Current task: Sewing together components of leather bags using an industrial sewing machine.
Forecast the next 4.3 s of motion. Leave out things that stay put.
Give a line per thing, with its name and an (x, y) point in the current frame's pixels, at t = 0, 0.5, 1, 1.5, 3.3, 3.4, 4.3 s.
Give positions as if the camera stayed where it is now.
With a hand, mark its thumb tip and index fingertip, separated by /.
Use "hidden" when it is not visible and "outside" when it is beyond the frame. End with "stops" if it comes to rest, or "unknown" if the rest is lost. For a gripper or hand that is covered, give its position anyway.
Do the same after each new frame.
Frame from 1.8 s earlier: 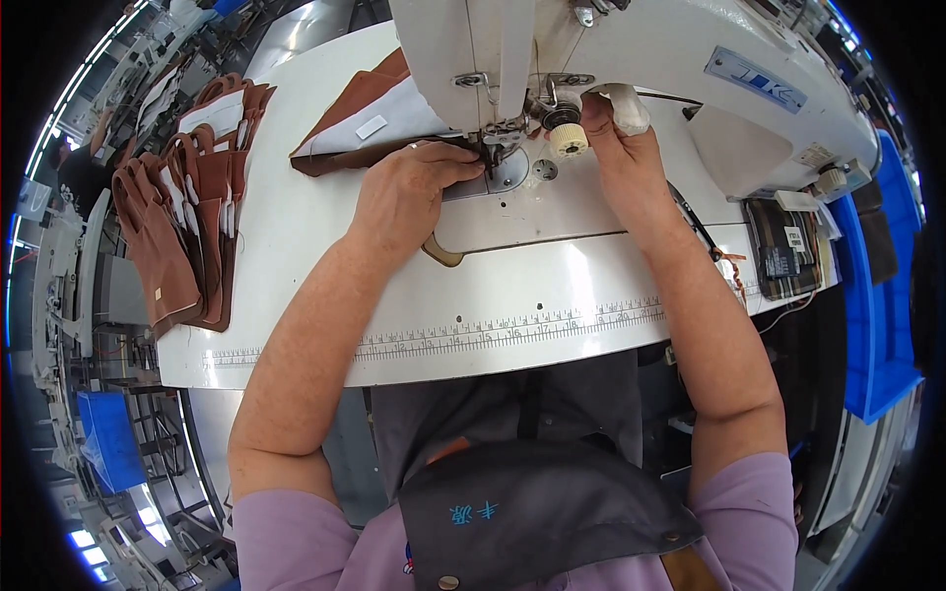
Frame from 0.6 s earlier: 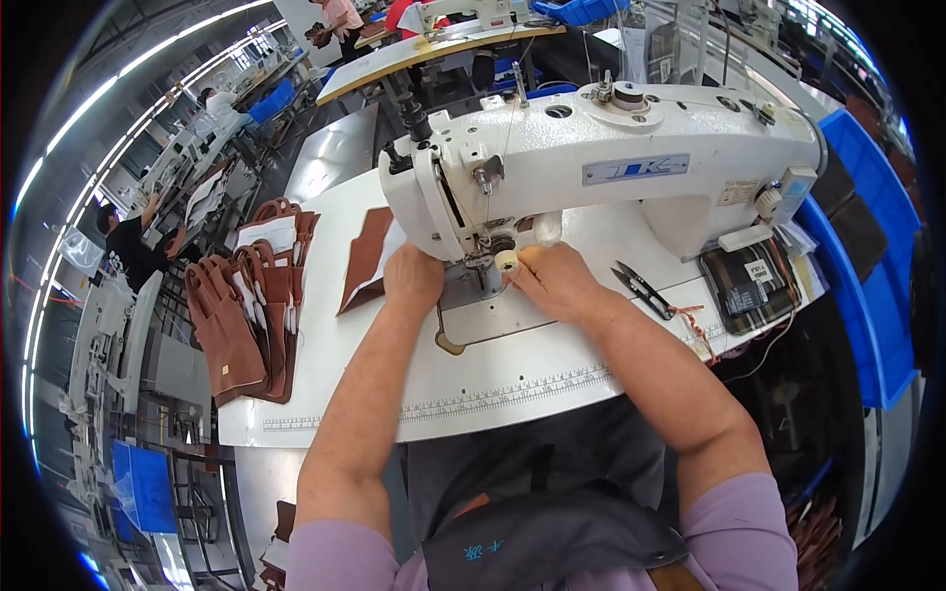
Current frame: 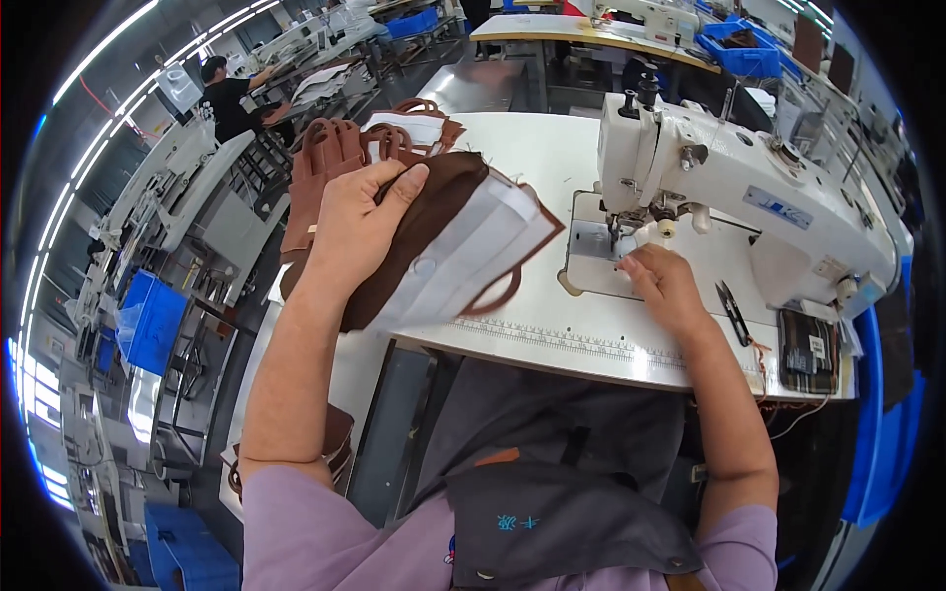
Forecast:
brown leather bag panel with handle and lining: (436, 244) (500, 327) (536, 349) (556, 352) (562, 337) (564, 338) (575, 375)
left hand: (423, 172)/(405, 188) (447, 225)/(472, 244) (463, 243)/(443, 283) (552, 280)/(534, 256) (522, 380)/(510, 351) (518, 366)/(504, 335) (563, 312)/(580, 287)
right hand: (623, 261)/(624, 268) (593, 280)/(598, 235) (639, 296)/(624, 291) (640, 290)/(625, 287) (620, 339)/(611, 306) (616, 338)/(606, 311) (611, 351)/(600, 337)

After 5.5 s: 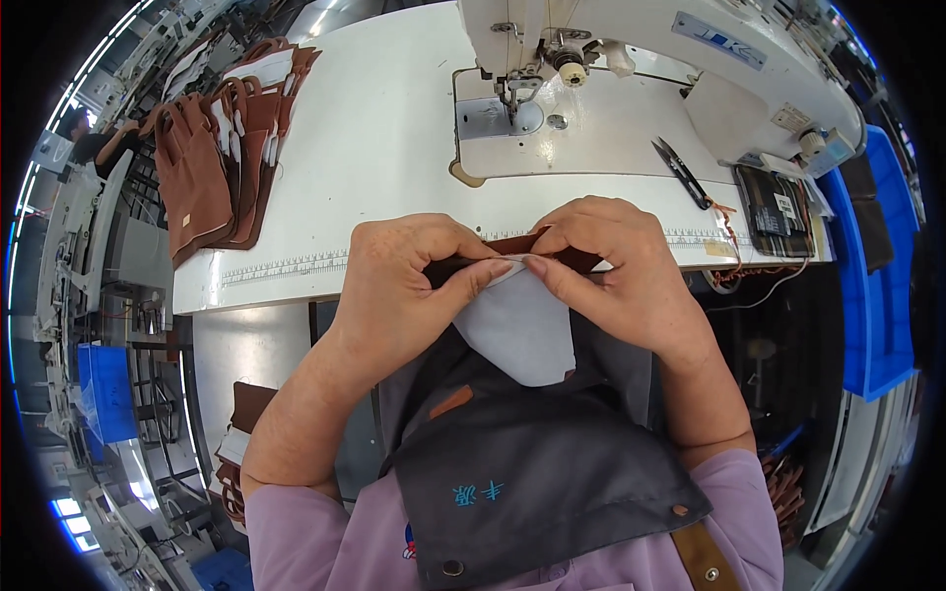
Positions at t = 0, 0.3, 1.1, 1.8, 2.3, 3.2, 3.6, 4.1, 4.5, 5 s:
brown leather bag panel with handle and lining: (514, 303) (511, 306) (505, 316) (495, 305) (515, 275) (523, 234) (524, 233) (524, 234) (526, 232) (519, 226)
left hand: (492, 269)/(486, 258) (469, 273)/(462, 265) (467, 285)/(448, 290) (475, 266)/(452, 255) (512, 177)/(490, 146) (508, 170)/(521, 140) (501, 163)/(509, 137) (504, 165)/(513, 139) (505, 164)/(516, 138) (501, 157)/(511, 134)
right hand: (539, 267)/(551, 255) (528, 259)/(535, 255) (524, 276)/(540, 274) (525, 250)/(531, 243) (552, 179)/(551, 176) (551, 140)/(556, 136) (545, 138)/(551, 130) (547, 135)/(556, 132) (548, 134)/(557, 132) (546, 130)/(551, 120)

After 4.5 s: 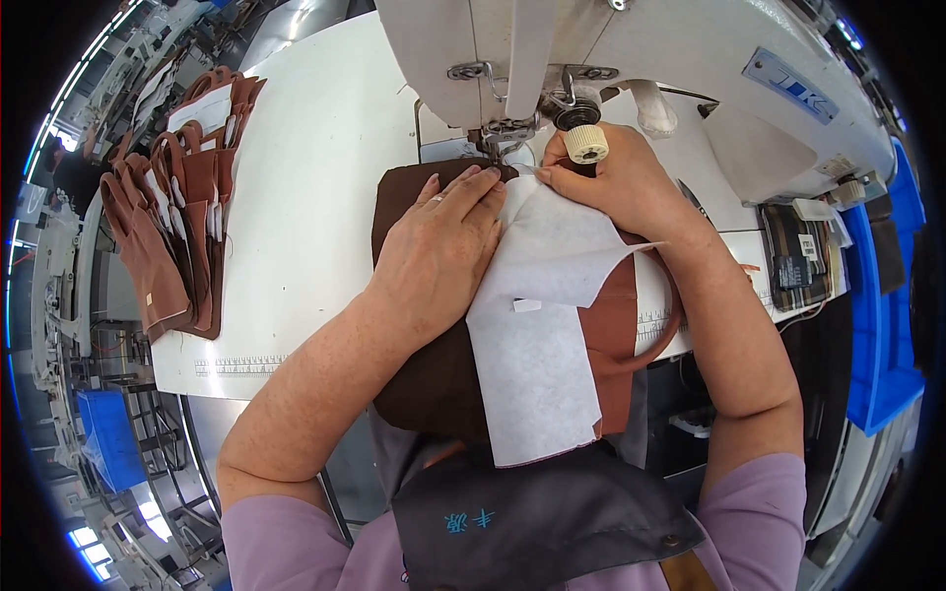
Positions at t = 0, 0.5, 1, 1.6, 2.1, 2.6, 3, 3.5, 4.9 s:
brown leather bag panel with handle and lining: (517, 306) (509, 296) (508, 294) (411, 242) (392, 233) (388, 227) (387, 210) stops
left hand: (489, 223)/(502, 187) (484, 214)/(496, 181) (484, 214)/(496, 181) (472, 228)/(480, 195) (477, 258)/(491, 202) (485, 251)/(486, 194) (477, 231)/(478, 180) (459, 213)/(456, 145) (467, 190)/(481, 174)
right hand: (542, 177)/(553, 169) (539, 170)/(545, 151) (539, 170)/(546, 153) (516, 217)/(537, 212) (511, 228)/(516, 194) (517, 222)/(520, 185) (511, 204)/(518, 173) (516, 215)/(521, 188) (515, 196)/(509, 179)

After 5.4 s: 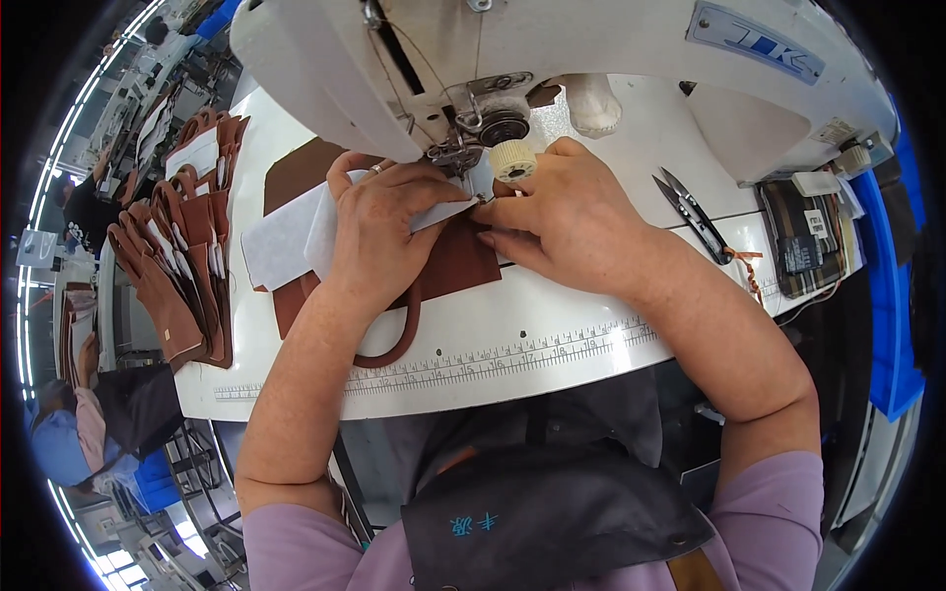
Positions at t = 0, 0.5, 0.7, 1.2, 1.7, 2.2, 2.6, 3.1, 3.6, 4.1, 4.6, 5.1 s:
brown leather bag panel with handle and lining: (370, 236) (365, 247) (363, 240) (358, 229) (366, 233) (366, 230) (361, 212) stops
left hand: (432, 213)/(451, 197) (442, 220)/(458, 206) (445, 221)/(465, 205) (443, 232)/(454, 205) (447, 235)/(461, 213) (439, 233)/(456, 208) (439, 207)/(453, 187) (446, 201)/(454, 190) (450, 200)/(458, 187) (450, 198)/(459, 186) (444, 194)/(451, 184) (455, 217)/(460, 209)
right hand: (497, 236)/(496, 222) (495, 244)/(505, 233) (502, 219)/(505, 206) (518, 221)/(492, 201) (514, 218)/(496, 204) (520, 215)/(488, 198) (516, 203)/(495, 184) (517, 159)/(526, 148) (534, 124)/(523, 118) (539, 106)/(523, 125) (535, 107)/(517, 116) (537, 117)/(528, 136)

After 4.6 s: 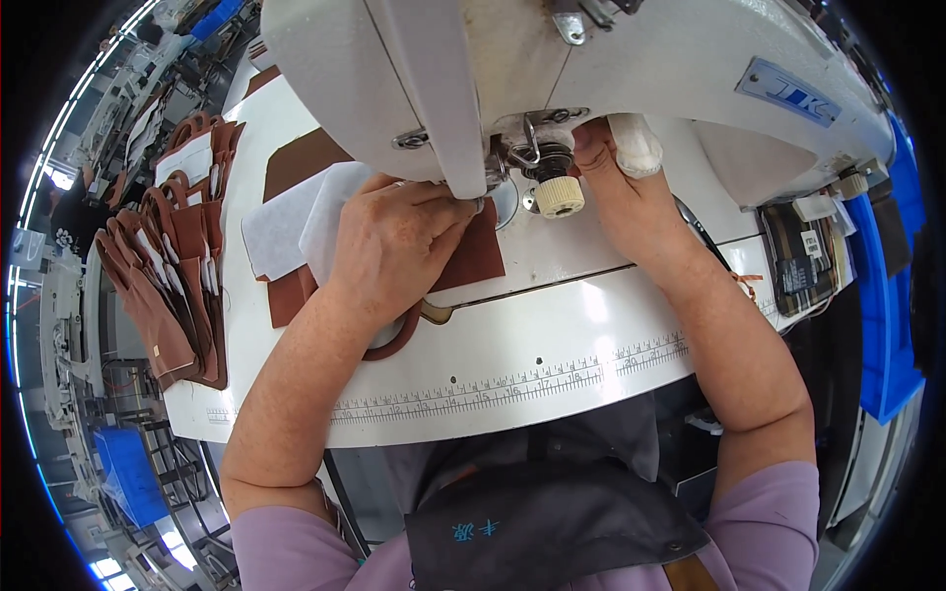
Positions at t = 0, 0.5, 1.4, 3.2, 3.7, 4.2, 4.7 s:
brown leather bag panel with handle and lining: (367, 233) (368, 239) (348, 396) (364, 414) (388, 376) (372, 402) (377, 405)
left hand: (458, 216)/(466, 206) (470, 240)/(475, 232) (453, 353)/(461, 340) (363, 414)/(338, 333) (279, 412)/(246, 374) (326, 475)/(359, 480) (339, 475)/(375, 473)
right hand: (564, 134)/(540, 141) (560, 143)/(547, 160) (492, 295)/(469, 263) (465, 445)/(455, 443) (502, 422)/(497, 452) (482, 417)/(468, 438) (482, 432)/(468, 431)

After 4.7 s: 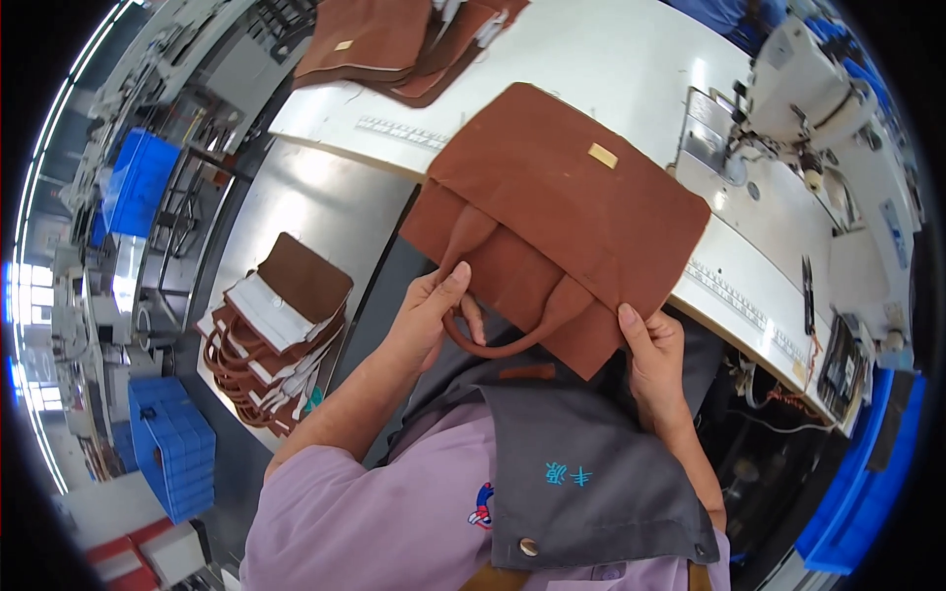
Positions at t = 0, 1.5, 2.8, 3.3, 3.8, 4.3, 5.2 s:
brown leather bag panel with handle and lining: (554, 225) (298, 283) (281, 267) stops
brown leather bag panel with handle and gold plate: (367, 33) (367, 33) (381, 32) (367, 34) (361, 42) (261, 36) (653, 297)
left hand: (456, 261)/(482, 287) (254, 294)/(236, 296) outside outside (367, 0)/outside (304, 130)/(291, 72) (718, 249)/(745, 195)
right hand: (626, 305)/(606, 301) (715, 260)/(701, 256) (557, 137)/(551, 120) (548, 139)/(539, 115) (447, 42)/(416, 7) (453, 30)/(444, 2) (721, 253)/(733, 258)

